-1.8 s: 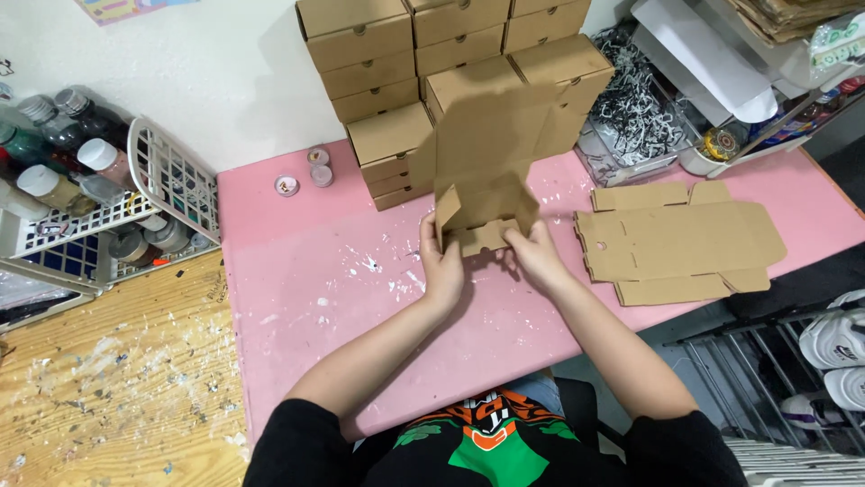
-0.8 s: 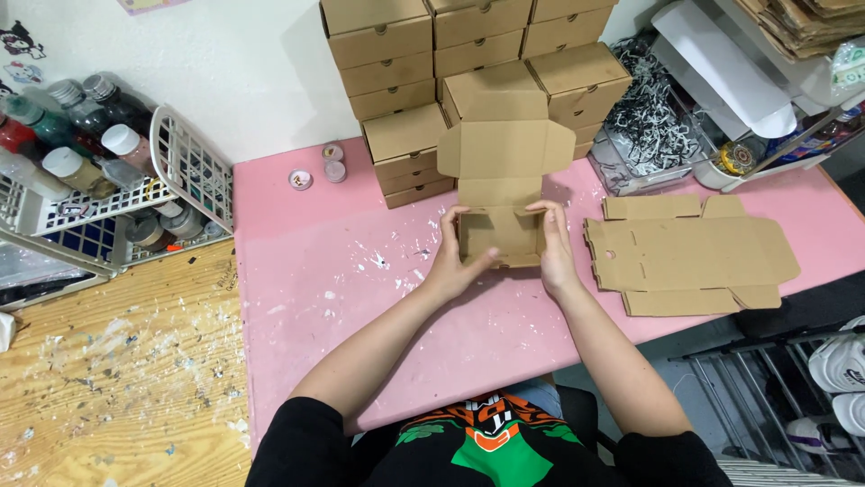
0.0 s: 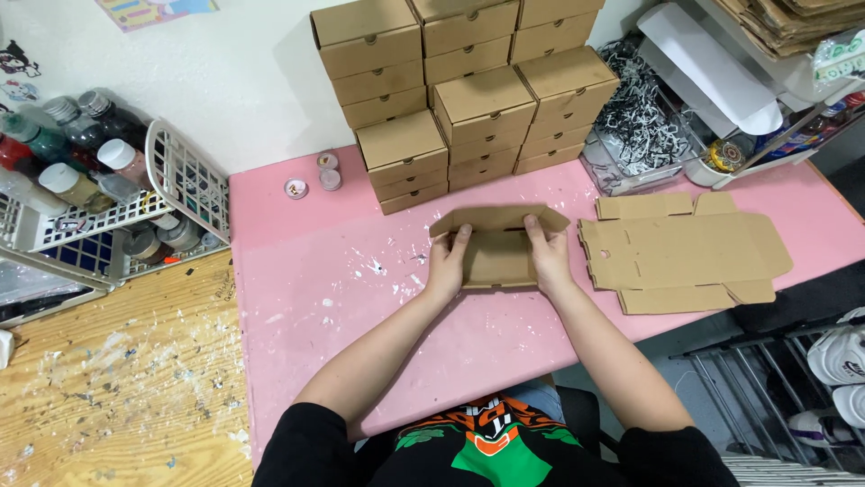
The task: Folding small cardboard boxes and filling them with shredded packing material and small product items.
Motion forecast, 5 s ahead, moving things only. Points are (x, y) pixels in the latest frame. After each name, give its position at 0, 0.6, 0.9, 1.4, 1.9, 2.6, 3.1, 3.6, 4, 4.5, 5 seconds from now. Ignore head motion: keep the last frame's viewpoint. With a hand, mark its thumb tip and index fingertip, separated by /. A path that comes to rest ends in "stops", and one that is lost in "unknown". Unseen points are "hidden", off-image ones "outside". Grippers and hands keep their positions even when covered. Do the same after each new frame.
bunch of black and white shredded paper: hidden hidden hidden (630, 116) (634, 114) (642, 123) (634, 91) (545, 152) (493, 201) (514, 283) (509, 280)
left hand: (466, 227)/(471, 227) (463, 227)/(443, 205) (456, 229)/(406, 204) (592, 176)/(597, 140) (621, 115)/(630, 99) (631, 138)/(636, 84) (616, 103)/(624, 78) (543, 154)/(550, 136) (485, 204)/(497, 179) (488, 294)/(516, 260) (499, 331)/(502, 304)
right hand: (526, 217)/(519, 211) (550, 209)/(574, 184) (635, 134)/(664, 96) (647, 124)/(640, 113) (652, 137)/(657, 112) (652, 121)/(649, 103) (660, 135)/(655, 126) (559, 205)/(550, 176) (531, 229)/(525, 238) (550, 238)/(548, 217) (538, 242)/(543, 230)

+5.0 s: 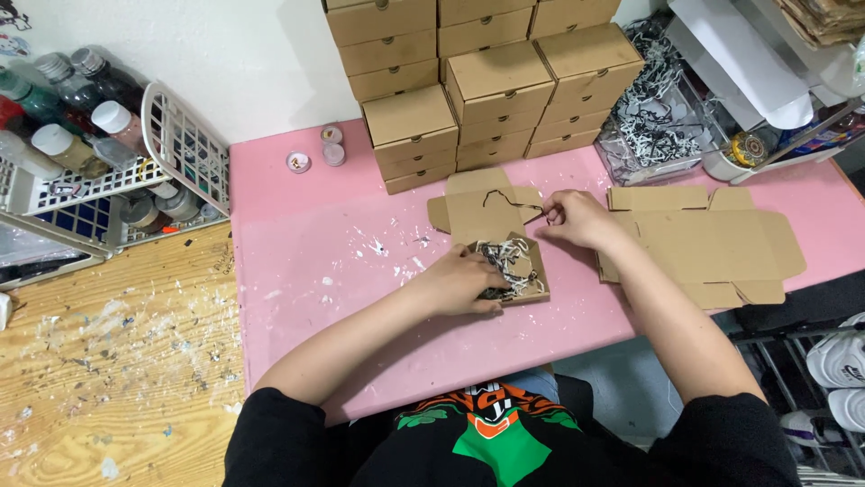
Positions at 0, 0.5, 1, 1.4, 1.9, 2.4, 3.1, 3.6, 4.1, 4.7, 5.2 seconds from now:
small cardboard mailer box: (495, 238) (491, 236) (484, 225) (489, 226) (491, 221) (495, 220) (491, 225) (488, 245) stops
small clear plastic bag: hidden hidden hidden hidden hidden (643, 104) (665, 107) (539, 152) (468, 222) (457, 220) (454, 239)
left hand: (495, 316)/(500, 290) (483, 278)/(486, 247) (486, 291)/(477, 265) (499, 309)/(487, 283) (501, 294)/(502, 266) (499, 290)/(492, 262) (495, 287)/(495, 258) (491, 223)/(501, 210) (465, 208)/(466, 211) (453, 219)/(455, 214) (442, 225)/(436, 210)
right hand: (540, 228)/(547, 216) (558, 220)/(556, 218) (518, 275)/(501, 270) (571, 217)/(548, 207) (653, 106)/(652, 103) (654, 99)/(662, 97) (688, 85)/(684, 92) (564, 187)/(567, 192) (491, 214)/(495, 179) (473, 213)/(473, 195) (465, 226)/(466, 215)

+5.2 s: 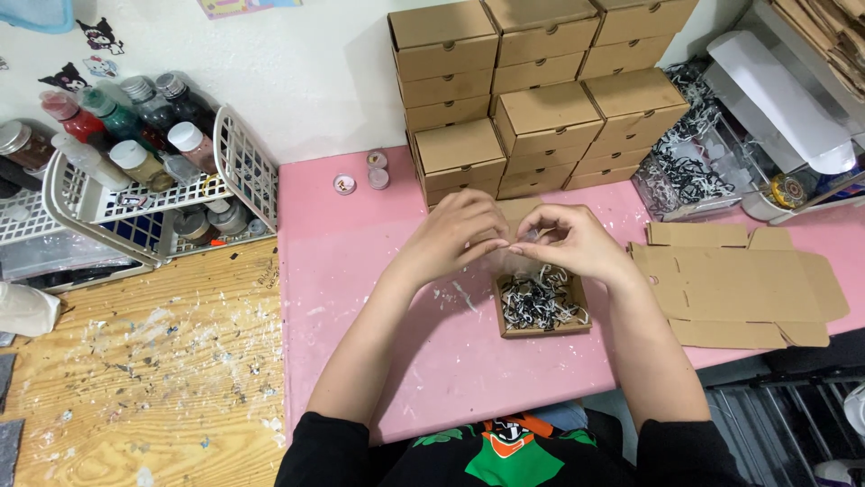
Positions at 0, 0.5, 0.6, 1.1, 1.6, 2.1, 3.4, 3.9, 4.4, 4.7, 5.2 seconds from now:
small cardboard mailer box: (538, 276) (538, 276) (538, 276) (538, 276) (538, 276) (538, 276) (538, 276) (538, 276) (548, 265) (556, 266) (544, 255)
small clear plastic bag: (511, 262) (409, 204) (381, 195) (331, 170) (384, 200) (470, 238) (591, 275) (611, 305) (629, 285) stops
small round pink container: (377, 177) (377, 177) (381, 181) (410, 207) (457, 250) (485, 199) (559, 262) (597, 302) (629, 285) stops
left hand: (503, 248)/(498, 233) (431, 216)/(427, 216) (404, 199)/(401, 195) (361, 172)/(364, 161) (397, 186)/(387, 180) (478, 237)/(476, 224) (525, 232)/(515, 224) (512, 253)/(502, 242) (532, 343)/(506, 272) (531, 338)/(525, 269) (523, 303)/(495, 228)
right hand: (520, 250)/(521, 240) (484, 273)/(477, 265) (456, 272)/(448, 254) (371, 187)/(388, 159) (468, 268)/(455, 239) (509, 213)/(481, 177) (550, 242)/(539, 236) (544, 290)/(535, 275) (572, 261)/(581, 251) (584, 269)/(590, 268) (568, 260)/(576, 229)

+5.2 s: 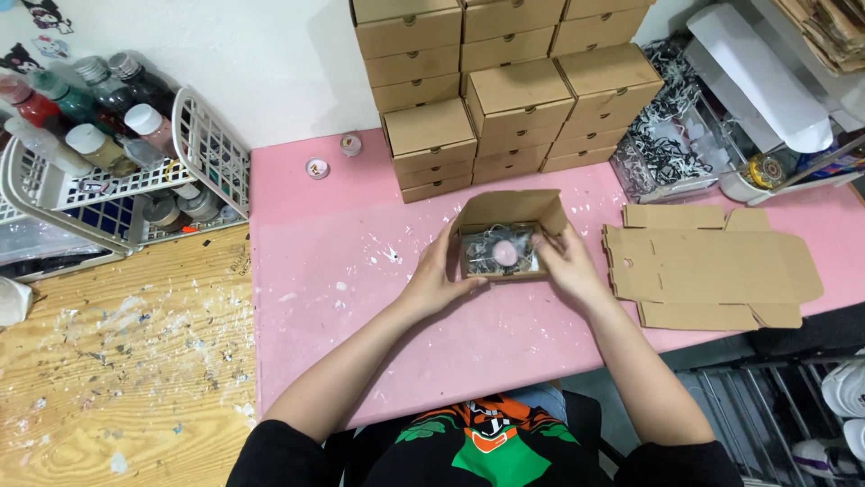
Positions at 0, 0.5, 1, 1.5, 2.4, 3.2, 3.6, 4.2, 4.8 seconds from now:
small cardboard mailer box: (507, 238) (493, 236) (492, 239) (490, 238) (419, 123) (433, 109) stops
foldable cardboard box blank: (711, 266) (711, 266) (711, 266) (711, 266) (711, 266) (711, 266) (720, 265) (728, 243) (635, 243)
left hand: (485, 287)/(455, 212) (478, 268)/(446, 213) (478, 266)/(445, 212) (473, 263)/(461, 229) (417, 173)/(381, 126) (407, 150)/(355, 133) (572, 251)/(574, 232) (591, 240)/(603, 238) (518, 195)/(542, 206)
right hand: (533, 243)/(542, 210) (506, 258)/(531, 204) (523, 257)/(526, 220) (514, 271)/(513, 236) (609, 110)/(645, 71) (615, 103)/(678, 61) (606, 239)/(627, 242) (617, 209)/(620, 212) (559, 225)/(555, 208)

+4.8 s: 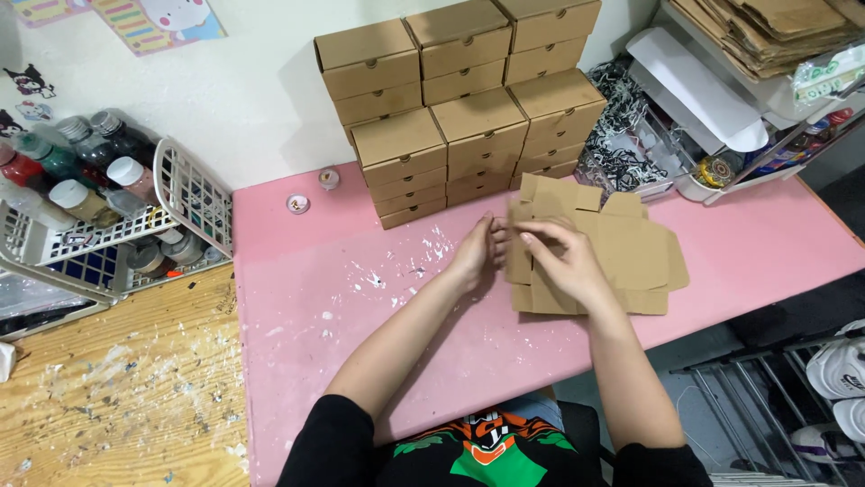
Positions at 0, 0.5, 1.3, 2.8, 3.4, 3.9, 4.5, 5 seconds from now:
foldable cardboard box blank: (601, 249) (594, 263) (531, 242) (495, 224) (499, 244) (461, 222) (473, 222) (479, 217)
foldable cardboard box blank: hidden hidden (613, 288) (653, 264) stops
left hand: (491, 215)/(515, 223) (511, 253)/(506, 242) (448, 254)/(452, 241) (457, 285)/(419, 205) (453, 347)/(476, 241) (446, 270)/(404, 198) (463, 276)/(421, 183) (473, 303)/(449, 223)
right hand: (528, 239)/(522, 223) (667, 254)/(695, 236) (656, 251)/(658, 245) (540, 189)/(547, 163) (539, 195)/(539, 182) (533, 219)/(524, 170) (527, 269)/(523, 178) (542, 249)/(525, 189)

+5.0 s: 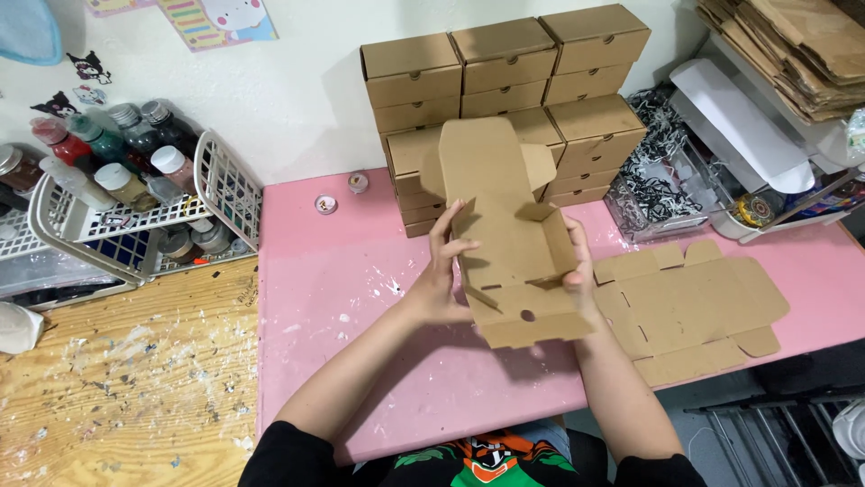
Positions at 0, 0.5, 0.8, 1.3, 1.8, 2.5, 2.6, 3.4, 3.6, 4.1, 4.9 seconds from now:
foldable cardboard box blank: (507, 237) (490, 216) (502, 201) (483, 210) (509, 272) (521, 278) (520, 281) (528, 278) (544, 283) (560, 295) (560, 295)
left hand: (492, 322)/(477, 239) (478, 288)/(461, 246) (480, 265)/(450, 227) (464, 267)/(456, 237) (466, 285)/(456, 246) (478, 274)/(459, 254) (485, 277)/(475, 263) (493, 262)/(484, 238) (500, 254)/(475, 221) (614, 223)/(618, 180) (656, 160)/(672, 145)
right hand: (568, 277)/(555, 212) (550, 275)/(544, 213) (523, 260)/(554, 206) (513, 264)/(519, 223) (544, 247)/(544, 229) (545, 260)/(544, 251) (544, 260)/(544, 249) (631, 226)/(649, 218) (658, 193)/(691, 165) (694, 158)/(692, 145) (671, 193)/(684, 139)

